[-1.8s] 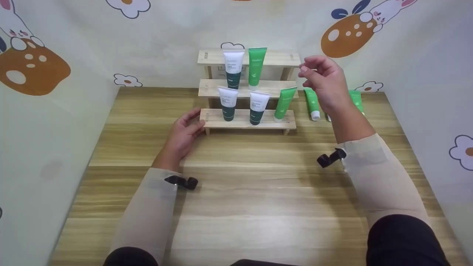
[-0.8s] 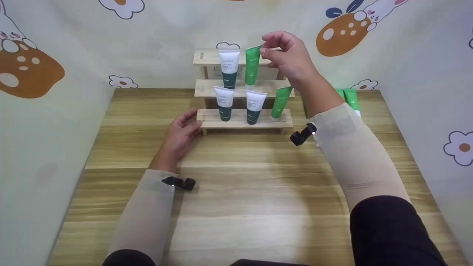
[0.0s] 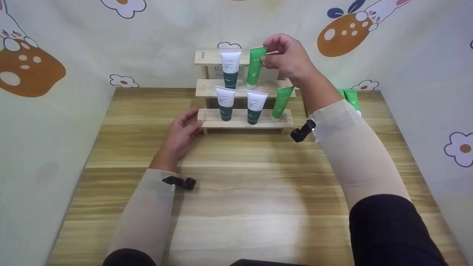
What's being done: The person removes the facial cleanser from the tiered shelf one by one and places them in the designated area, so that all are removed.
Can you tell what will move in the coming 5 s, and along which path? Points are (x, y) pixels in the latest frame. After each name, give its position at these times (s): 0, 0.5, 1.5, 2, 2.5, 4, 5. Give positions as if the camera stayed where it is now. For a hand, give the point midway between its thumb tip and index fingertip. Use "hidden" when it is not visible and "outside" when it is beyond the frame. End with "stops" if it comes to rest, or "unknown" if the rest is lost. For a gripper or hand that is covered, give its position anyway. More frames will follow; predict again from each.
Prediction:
green cleanser tube with white cap: (255, 68) (268, 69) (310, 81) (311, 98) (311, 112) (305, 138) (308, 143)
right hand: (259, 55) (274, 56) (317, 62) (317, 83) (317, 96) (303, 118) (305, 116)

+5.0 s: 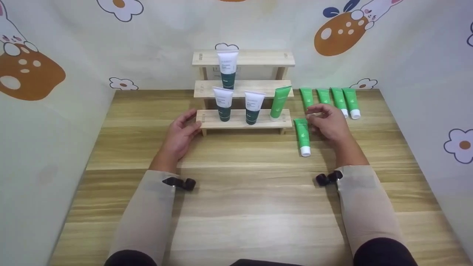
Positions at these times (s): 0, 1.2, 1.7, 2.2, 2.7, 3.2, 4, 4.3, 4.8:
white and dark green cleanser tube: (228, 70) (228, 70) (228, 70) (228, 70) (228, 70) (233, 70) (269, 71) (287, 72) (308, 76)
right hand: (304, 115) (299, 68) (273, 51) (245, 49) (230, 59) (235, 60) (274, 58) (292, 58) (315, 62)

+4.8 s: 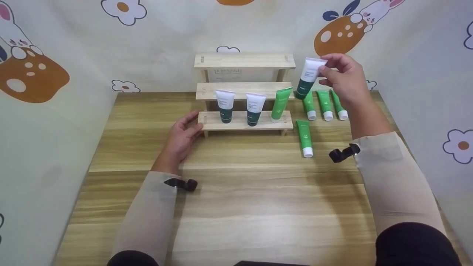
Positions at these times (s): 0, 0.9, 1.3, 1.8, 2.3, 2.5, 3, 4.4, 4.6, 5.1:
white and dark green cleanser tube: (308, 78) (327, 110) (327, 121) (325, 131) (323, 136) (322, 137) (324, 140) stops
right hand: (316, 64) (334, 94) (331, 105) (327, 113) (325, 118) (323, 119) (324, 121) (306, 105) (300, 103) (290, 93)

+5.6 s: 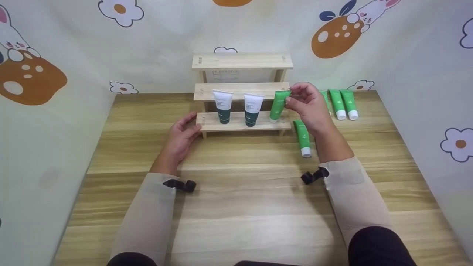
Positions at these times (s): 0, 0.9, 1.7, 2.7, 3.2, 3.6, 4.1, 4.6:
green cleanser tube with white cap: (279, 106) (307, 109) (339, 116) (342, 135) (338, 138) stops
right hand: (285, 96) (318, 98) (349, 102) (344, 115) (340, 118) (340, 119) (341, 118) (334, 111)

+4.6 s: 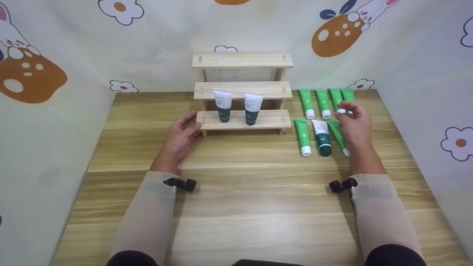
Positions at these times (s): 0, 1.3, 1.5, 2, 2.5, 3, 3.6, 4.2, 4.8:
white and dark green cleanser tube: (252, 109) (252, 109) (252, 109) (266, 108) (299, 108) (332, 111) (361, 116) (360, 127) (355, 136)
right hand: (334, 110) (257, 102) (255, 103) (271, 99) (306, 96) (340, 99) (372, 105) (369, 111) (358, 118)

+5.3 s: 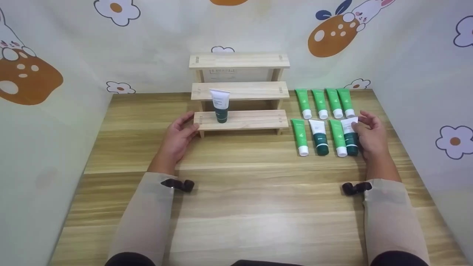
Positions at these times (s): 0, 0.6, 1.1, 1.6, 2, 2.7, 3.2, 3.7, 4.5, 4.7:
white and dark green cleanser tube: (221, 106) (221, 106) (221, 106) (221, 106) (221, 106) (221, 106) (221, 106) (237, 107) (277, 107) (289, 107)
right hand: (353, 119) (358, 116) (332, 103) (283, 99) (254, 100) (229, 96) (224, 99) (242, 97) (282, 94) (295, 94)

